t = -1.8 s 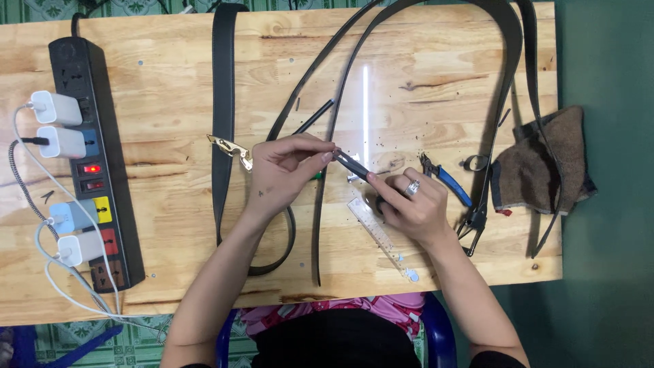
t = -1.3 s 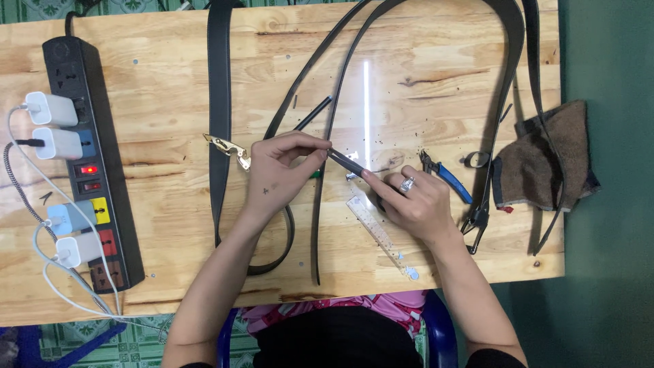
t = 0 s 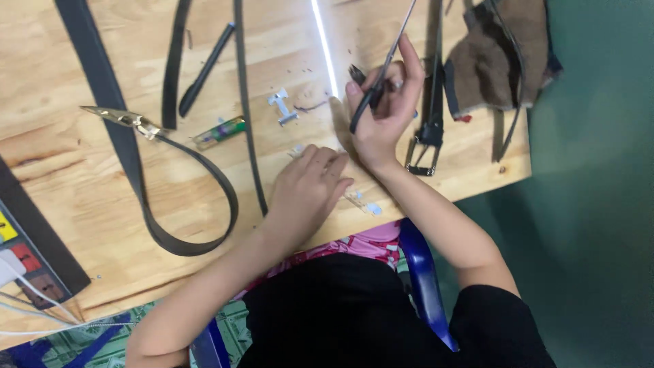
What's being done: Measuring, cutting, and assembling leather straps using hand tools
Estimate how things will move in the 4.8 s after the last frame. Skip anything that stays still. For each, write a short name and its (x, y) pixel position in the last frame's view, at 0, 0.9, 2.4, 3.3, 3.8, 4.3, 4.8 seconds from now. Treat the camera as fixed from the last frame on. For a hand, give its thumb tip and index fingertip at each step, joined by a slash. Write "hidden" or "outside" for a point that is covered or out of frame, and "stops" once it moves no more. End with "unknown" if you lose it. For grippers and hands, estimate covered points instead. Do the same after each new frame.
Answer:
black-handled scissors: (384, 70) (408, 84) (289, 142) (268, 155) (265, 157) (267, 156) (269, 153)
tiny leather piece: hidden hidden (230, 123) (224, 137) (220, 142) stops
left hand: (354, 182)/(343, 158) (397, 203)/(383, 201) (217, 121)/(234, 118) (215, 140)/(227, 140) (211, 140)/(225, 140) stops
right hand: (353, 80)/(406, 40) (388, 76)/(430, 58) (312, 149)/(290, 144) (289, 154)/(271, 154) (290, 158)/(270, 155) (292, 156)/(269, 154) (297, 157)/(274, 154)

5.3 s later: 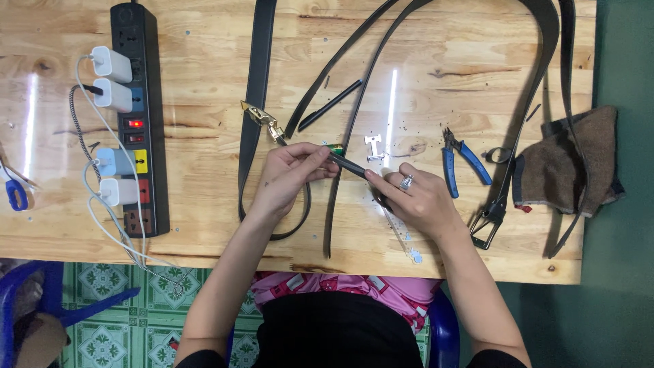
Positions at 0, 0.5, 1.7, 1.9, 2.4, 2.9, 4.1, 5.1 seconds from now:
left hand: (328, 150)/(331, 153) (327, 149)/(331, 152) (327, 146)/(333, 150) (327, 146)/(333, 150) (327, 144)/(331, 148) (328, 144)/(332, 149) (328, 142)/(330, 147) (340, 158)/(330, 133)

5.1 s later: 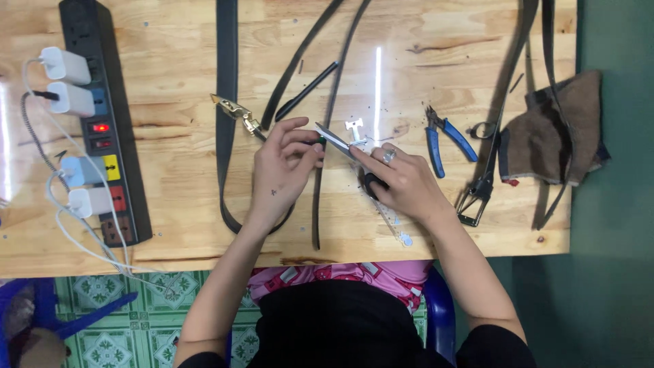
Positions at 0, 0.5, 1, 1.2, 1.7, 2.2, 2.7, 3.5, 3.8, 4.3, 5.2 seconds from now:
black-handled scissors: (353, 155) (351, 159) (360, 157) (367, 141) (369, 151) (369, 155) (369, 155) (406, 132) (411, 135) stops
tiny leather piece: hidden hidden hidden (326, 80) (329, 109) (329, 121) (330, 122) (326, 107) (327, 105) (339, 117) (358, 172)
left hand: (319, 148)/(306, 122) (342, 154)/(344, 144) (356, 135)/(354, 135) (326, 85)/(328, 73) (328, 116)/(326, 103) (328, 125)/(326, 111) (330, 128)/(328, 116) (325, 106)/(324, 96) (326, 104)/(325, 93) (338, 118)/(340, 109) (355, 175)/(365, 153)
right hand: (373, 177)/(354, 152) (372, 179)/(354, 156) (374, 177)/(358, 147) (381, 166)/(369, 137) (379, 166)/(369, 146) (378, 165)/(368, 149) (378, 164)/(366, 149) (404, 163)/(406, 143) (400, 163)/(406, 143) (400, 184)/(406, 165) (356, 176)/(357, 164)

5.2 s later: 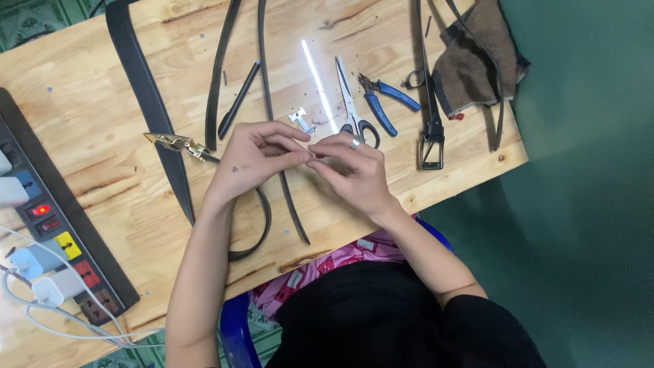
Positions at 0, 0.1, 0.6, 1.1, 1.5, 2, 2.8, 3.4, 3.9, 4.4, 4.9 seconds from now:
blue-handled cutting pliers: (379, 97) (379, 97) (379, 97) (379, 97) (379, 94) (326, 126) (326, 122) (403, 120) (404, 117) (401, 117) (396, 115)
tiny leather piece: (311, 155) (309, 156) (308, 153) (295, 134) (285, 122) (278, 125) (287, 125) (326, 91) hidden hidden hidden
left hand: (310, 160)/(311, 136) (311, 162)/(314, 137) (308, 161)/(311, 135) (294, 139)/(290, 118) (282, 127)/(285, 115) (272, 128)/(273, 115) (284, 127)/(284, 116) (321, 97)/(329, 91) (316, 84)/(317, 86) (305, 79)/(318, 75) (321, 121)/(315, 101)
right hand: (310, 160)/(306, 148) (307, 160)/(305, 152) (312, 156)/(305, 155) (364, 120)/(361, 117) (377, 119)/(391, 111) (322, 146)/(308, 100) (313, 134)/(312, 92) (394, 129)/(406, 91) (401, 125)/(410, 89) (396, 123)/(403, 88) (389, 120)/(397, 88)

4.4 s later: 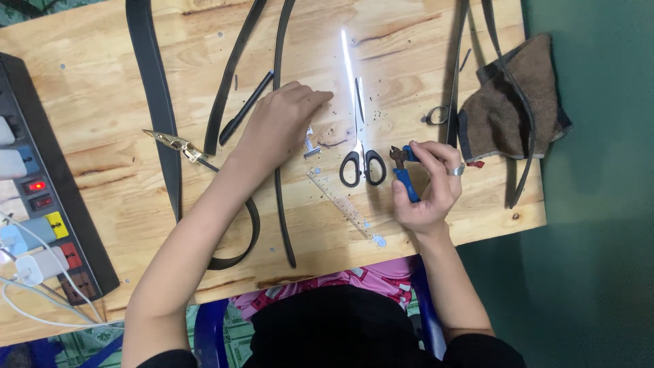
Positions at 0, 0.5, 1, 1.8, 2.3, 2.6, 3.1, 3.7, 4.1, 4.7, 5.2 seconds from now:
blue-handled cutting pliers: (406, 167) (399, 157) (345, 145) (342, 147) (343, 147) (345, 148) (345, 148) (346, 148) (347, 148) (370, 159) (325, 142)
left hand: (312, 106)/(327, 103) (321, 151)/(319, 129) (300, 164)/(304, 130) (296, 159)/(310, 136) (298, 164)/(324, 134) (298, 163)/(325, 133) (300, 160)/(325, 135) (299, 160)/(324, 134) (298, 161)/(325, 135) (300, 162)/(326, 136) (322, 158)/(329, 151)
right hand: (395, 179)/(411, 142) (389, 173)/(405, 139) (344, 156)/(352, 128) (339, 156)/(349, 130) (340, 157)/(350, 131) (341, 158)/(350, 133) (343, 159)/(348, 132) (343, 158)/(351, 137) (345, 159)/(355, 151) (366, 167)/(380, 163) (319, 158)/(339, 140)

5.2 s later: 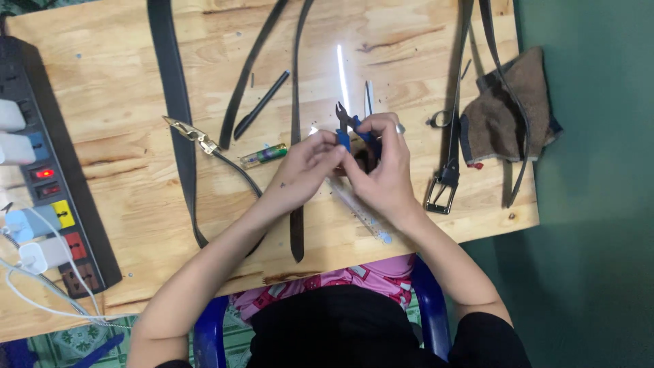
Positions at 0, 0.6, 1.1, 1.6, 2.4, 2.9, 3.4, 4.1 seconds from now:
blue-handled cutting pliers: (348, 131) (341, 138) (399, 133) (444, 173) (411, 156) (396, 148) (382, 149) (401, 147)
left hand: (342, 149)/(346, 143) (330, 138)/(340, 160) (344, 160)/(342, 154) (377, 190)/(385, 176) (365, 132)/(360, 135) (357, 128)/(354, 131) (350, 139)/(354, 128) (353, 138)/(356, 133)
right hand: (342, 146)/(362, 129) (313, 138)/(321, 144) (362, 148)/(387, 140) (409, 177)/(440, 170) (404, 170)/(414, 135) (389, 163)/(393, 129) (375, 159)/(379, 131) (390, 152)/(399, 128)

